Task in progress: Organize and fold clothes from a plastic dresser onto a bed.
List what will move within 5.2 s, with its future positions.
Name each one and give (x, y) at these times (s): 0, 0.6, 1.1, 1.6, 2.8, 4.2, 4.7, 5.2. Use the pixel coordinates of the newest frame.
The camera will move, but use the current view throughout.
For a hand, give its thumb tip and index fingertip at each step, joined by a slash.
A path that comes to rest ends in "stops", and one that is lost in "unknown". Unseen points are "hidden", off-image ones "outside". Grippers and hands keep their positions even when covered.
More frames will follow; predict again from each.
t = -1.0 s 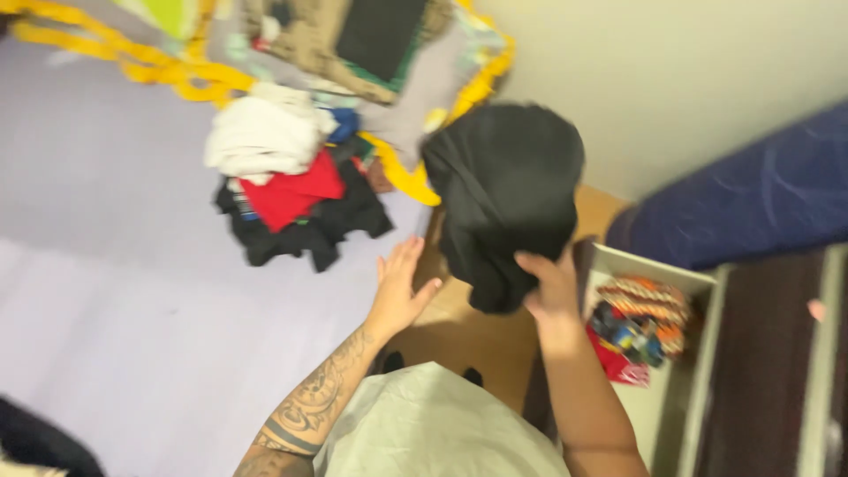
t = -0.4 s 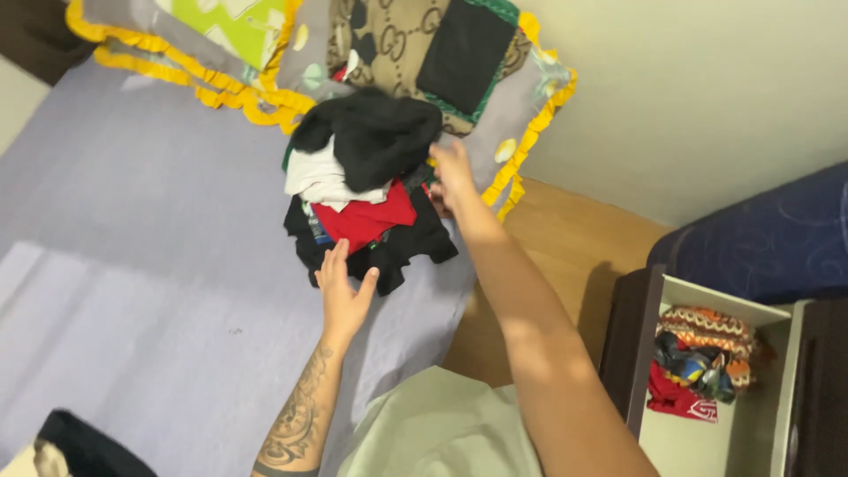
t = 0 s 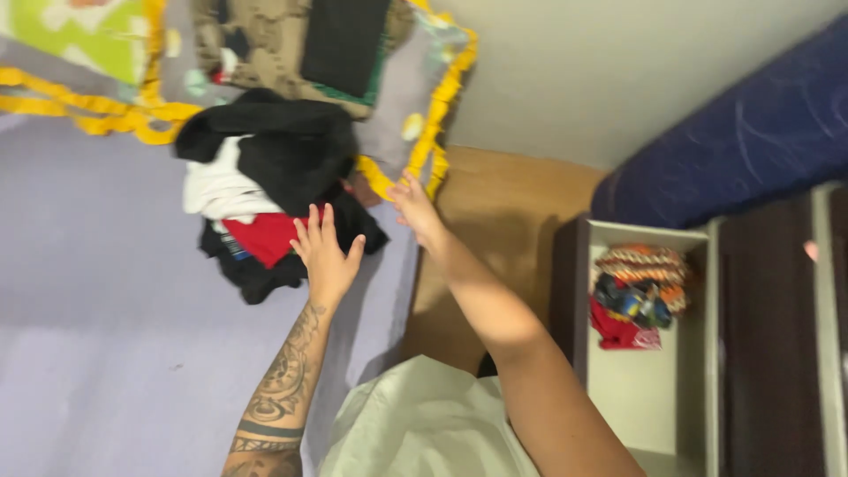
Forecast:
dark multicolored printed shorts: (632, 302) (671, 259) (620, 269) (502, 239) (371, 228) stops
red garment with white lettering: (620, 331) (620, 331) (620, 331) (620, 331) (620, 331) (542, 232) (381, 185) (381, 185)
left hand: (365, 239)/(329, 205) (568, 272)/(572, 232) (568, 296)/(572, 267) (491, 271)/(503, 235) (446, 236)/(434, 235) (514, 249)/(504, 231) (362, 278)/(343, 261) (405, 260)/(391, 238)
right hand: (391, 188)/(407, 170) (617, 258)/(667, 245) (606, 288)/(618, 273) (504, 260)/(505, 234) (540, 244)/(551, 228) (575, 236)/(568, 216) (385, 254)/(378, 226) (407, 272)/(398, 244)

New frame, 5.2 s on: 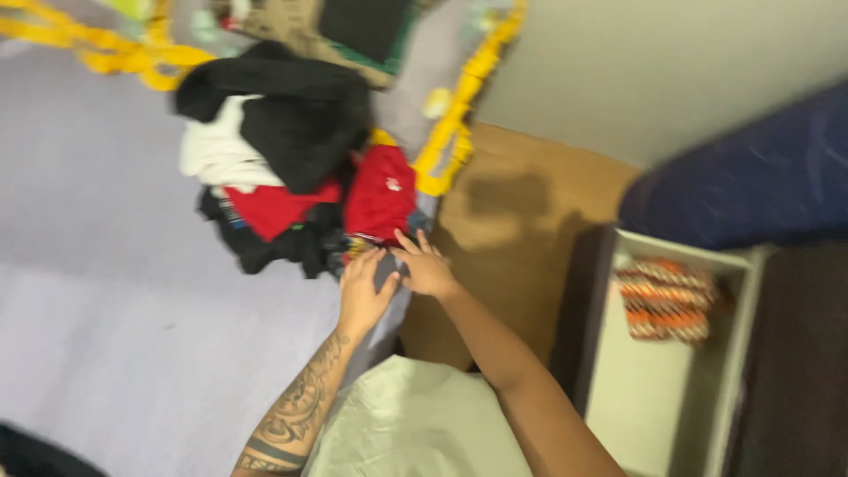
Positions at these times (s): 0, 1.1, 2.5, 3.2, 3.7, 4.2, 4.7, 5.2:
folded peach and green clothes: hidden (601, 281) (339, 201) (361, 194) stops
orange zigzag patterned garment: (666, 299) (666, 299) (666, 299) (666, 299) (661, 275) (656, 274) (633, 260) (384, 299)
left hand: (396, 277)/(383, 251) (555, 296)/(553, 275) (294, 298)/(283, 279) (435, 284)/(426, 256) (550, 293)/(548, 263) (559, 301)/(561, 277) (552, 299)/(568, 283) (376, 309)/(379, 285)
right hand: (401, 283)/(395, 251) (596, 297)/(585, 297) (347, 231)/(367, 225) (506, 265)/(522, 250) (643, 295)/(687, 312) (628, 301)/(649, 286) (620, 317)/(639, 311) (414, 367)/(423, 327)

